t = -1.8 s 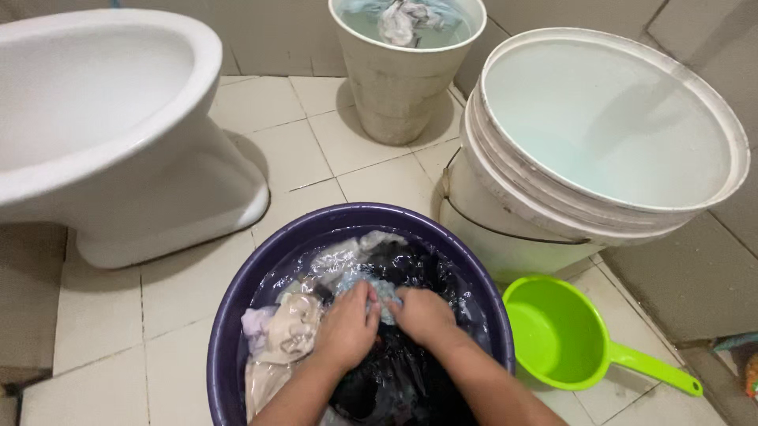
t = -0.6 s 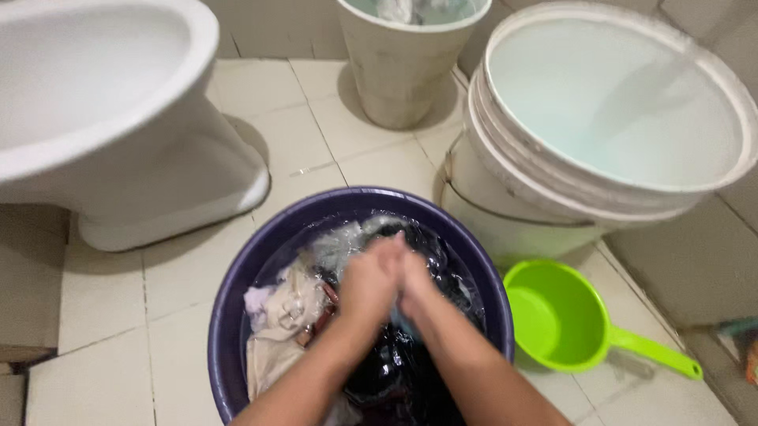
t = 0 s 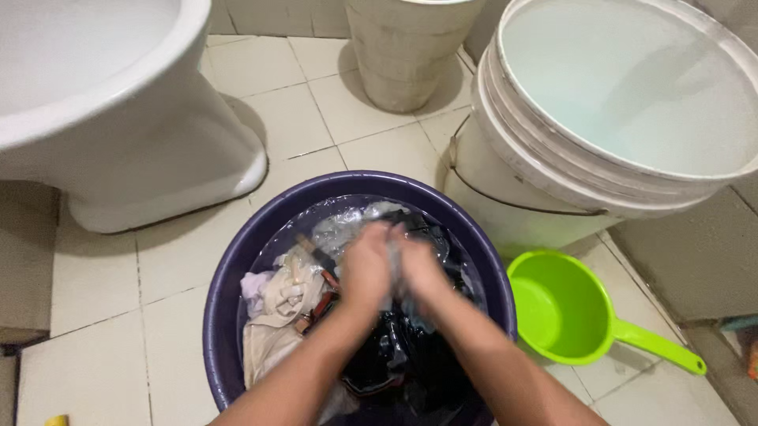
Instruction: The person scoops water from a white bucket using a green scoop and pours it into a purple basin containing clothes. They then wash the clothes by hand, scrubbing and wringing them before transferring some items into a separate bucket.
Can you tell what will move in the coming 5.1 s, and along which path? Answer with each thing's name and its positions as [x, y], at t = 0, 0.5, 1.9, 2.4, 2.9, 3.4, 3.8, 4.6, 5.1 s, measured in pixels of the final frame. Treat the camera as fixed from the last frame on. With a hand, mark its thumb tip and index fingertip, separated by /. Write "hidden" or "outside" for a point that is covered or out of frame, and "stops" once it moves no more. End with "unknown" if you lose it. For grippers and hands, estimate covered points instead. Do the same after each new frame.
light blue garment: [397, 270] [382, 277] [385, 292] [364, 265] [383, 279] [378, 296] [399, 271] [382, 285] [332, 215]
left hand: [383, 229]/[390, 240] [361, 263]/[348, 254] [373, 199]/[373, 209] [373, 249]/[370, 261] [369, 289]/[363, 265] [363, 264]/[361, 266] [391, 258]/[383, 269] [350, 283]/[358, 270] [297, 224]/[337, 223]
right hand: [396, 233]/[382, 260] [373, 271]/[378, 294] [379, 190]/[363, 203] [387, 234]/[365, 250] [383, 292]/[398, 292] [409, 269]/[389, 277] [393, 254]/[370, 261] [390, 301]/[394, 288] [344, 155]/[329, 169]

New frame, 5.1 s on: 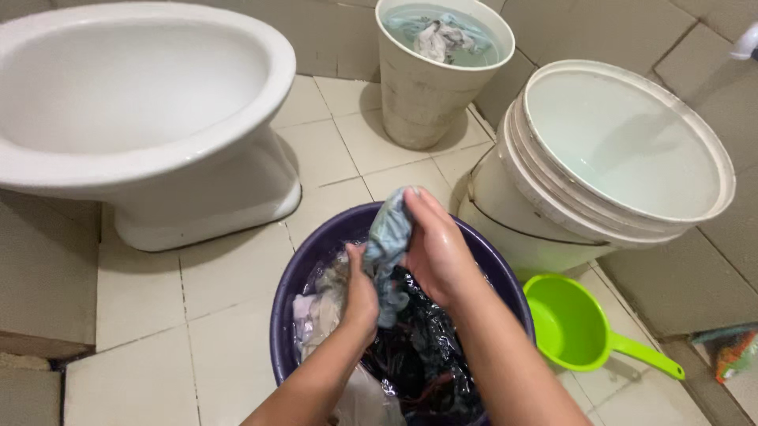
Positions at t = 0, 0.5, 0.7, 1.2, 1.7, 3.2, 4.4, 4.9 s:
light blue garment: [388, 243] [421, 278] [419, 281] [400, 299] [412, 297] [392, 283] [446, 296] [431, 310]
left hand: [350, 249]/[380, 249] [445, 264]/[433, 271] [439, 271]/[435, 274] [395, 321]/[388, 289] [403, 276]/[397, 267] [385, 306]/[376, 260] [465, 293]/[459, 286] [429, 265]/[411, 260]
right hand: [416, 196]/[401, 206] [428, 247]/[407, 263] [429, 256]/[413, 258] [412, 333]/[418, 316] [441, 279]/[423, 287] [405, 313]/[413, 283] [441, 269]/[423, 273] [448, 280]/[435, 292]

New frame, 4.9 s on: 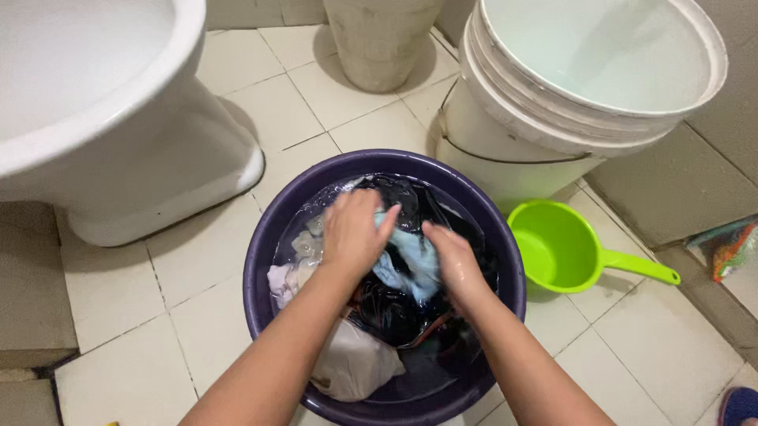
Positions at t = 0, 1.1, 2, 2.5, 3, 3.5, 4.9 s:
light blue garment: [406, 257] [419, 212] [402, 189] [367, 150] [363, 142] [358, 133] outside
left hand: [395, 211]/[377, 210] [437, 205]/[425, 204] [416, 195]/[390, 183] [388, 141]/[369, 123] [349, 90]/[368, 112] [339, 98]/[344, 118] [341, 97]/[358, 66]
right hand: [420, 223]/[409, 238] [416, 185]/[392, 195] [414, 175]/[378, 186] [391, 131]/[383, 147] [365, 71]/[365, 102] [359, 119]/[367, 102] [384, 83]/[376, 39]

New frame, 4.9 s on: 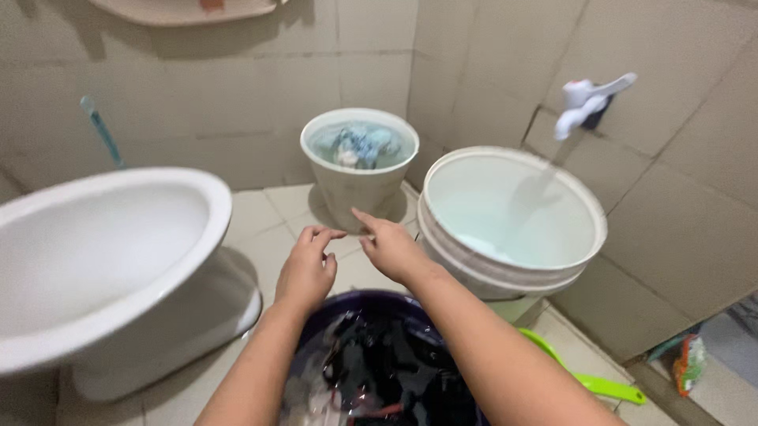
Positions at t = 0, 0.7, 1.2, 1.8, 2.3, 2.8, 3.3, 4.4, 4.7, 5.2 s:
pale pink underwear: outside outside outside outside hidden hidden hidden [370, 374] [384, 371] [371, 370]
beige garment: [314, 406] [314, 406] [314, 406] [314, 406] [314, 406] [314, 406] outside outside stops
left hand: [330, 257]/[342, 234] [247, 348]/[258, 353] [289, 310]/[294, 321] [286, 323]/[288, 322] [338, 341]/[349, 343] [341, 398]/[351, 356] [315, 383]/[306, 361] [347, 327]/[345, 338] [393, 349]/[387, 353] [358, 381]/[350, 359]
right hand: [363, 241]/[356, 211] [337, 342]/[325, 346] [335, 325]/[323, 331] [356, 331]/[346, 340] [356, 363]/[350, 357] outside/[404, 423] [377, 384]/[375, 353] [395, 340]/[375, 343] [386, 325]/[370, 345] [403, 386]/[404, 359]

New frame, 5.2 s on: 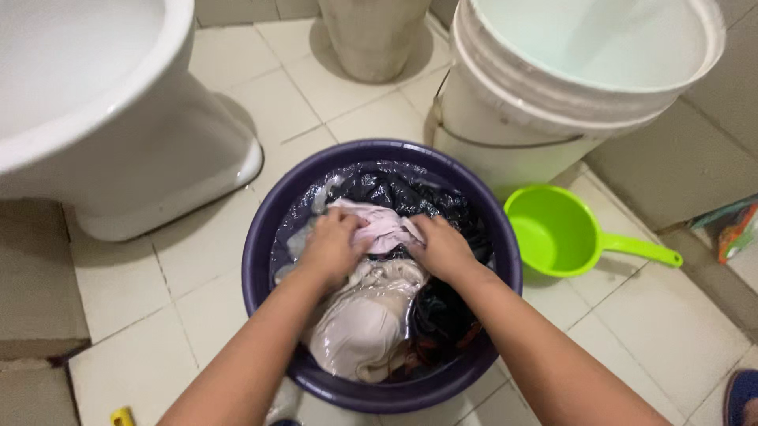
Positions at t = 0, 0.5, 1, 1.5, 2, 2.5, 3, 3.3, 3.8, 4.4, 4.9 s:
pale pink underwear: [379, 227] [383, 242] [387, 200] [376, 230] [395, 231] [405, 242] [365, 250] [372, 254] [393, 224] [415, 237] [367, 248]
left hand: [365, 240]/[357, 220] [350, 235]/[354, 226] [324, 192]/[327, 183] [350, 206]/[361, 186] [305, 206]/[295, 206] [391, 208]/[394, 214] [344, 183]/[343, 197] [365, 263]/[349, 249] [350, 204]/[355, 219] [411, 226]/[414, 216] [352, 256]/[342, 230]
right hand: [411, 247]/[413, 223] [417, 224]/[412, 230] [447, 158]/[450, 141] [415, 231]/[380, 217] [427, 196]/[417, 204] [403, 185]/[396, 203] [362, 200]/[336, 230] [386, 256]/[395, 248] [423, 184]/[407, 198] [406, 207]/[389, 216] [380, 268]/[378, 252]

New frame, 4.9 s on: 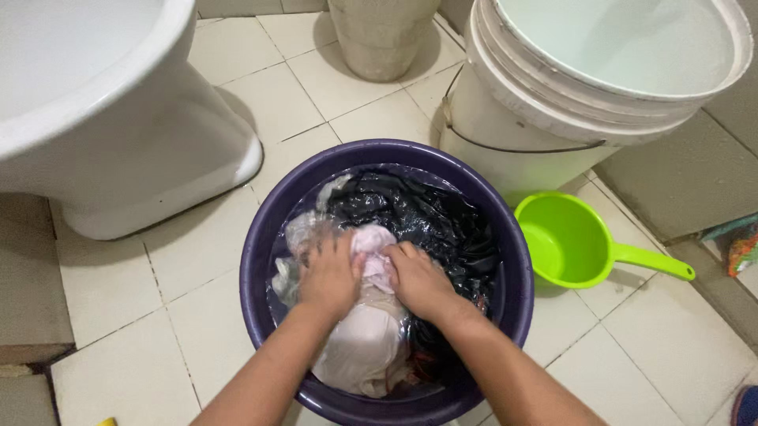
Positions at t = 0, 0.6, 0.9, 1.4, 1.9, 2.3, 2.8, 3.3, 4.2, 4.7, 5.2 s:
pale pink underwear: [374, 250] [390, 212] [393, 250] [392, 232] [384, 243] [386, 266] [367, 251] [373, 238] [372, 234] [368, 231] [376, 220]
left hand: [360, 258]/[350, 230] [410, 206]/[394, 204] [395, 213]/[391, 218] [378, 223]/[341, 196] [356, 227]/[353, 231] [390, 218]/[390, 224] [333, 171]/[325, 182] [360, 254]/[368, 234] [350, 199]/[358, 219] [367, 237]/[352, 219] [378, 263]/[358, 210]
right hand: [389, 270]/[386, 254] [401, 183]/[381, 202] [409, 194]/[395, 212] [410, 233]/[414, 220] [423, 223]/[411, 225] [391, 214]/[369, 226] [399, 213]/[387, 234] [384, 260]/[385, 237] [376, 184]/[363, 214] [376, 217]/[386, 220] [383, 192]/[378, 196]

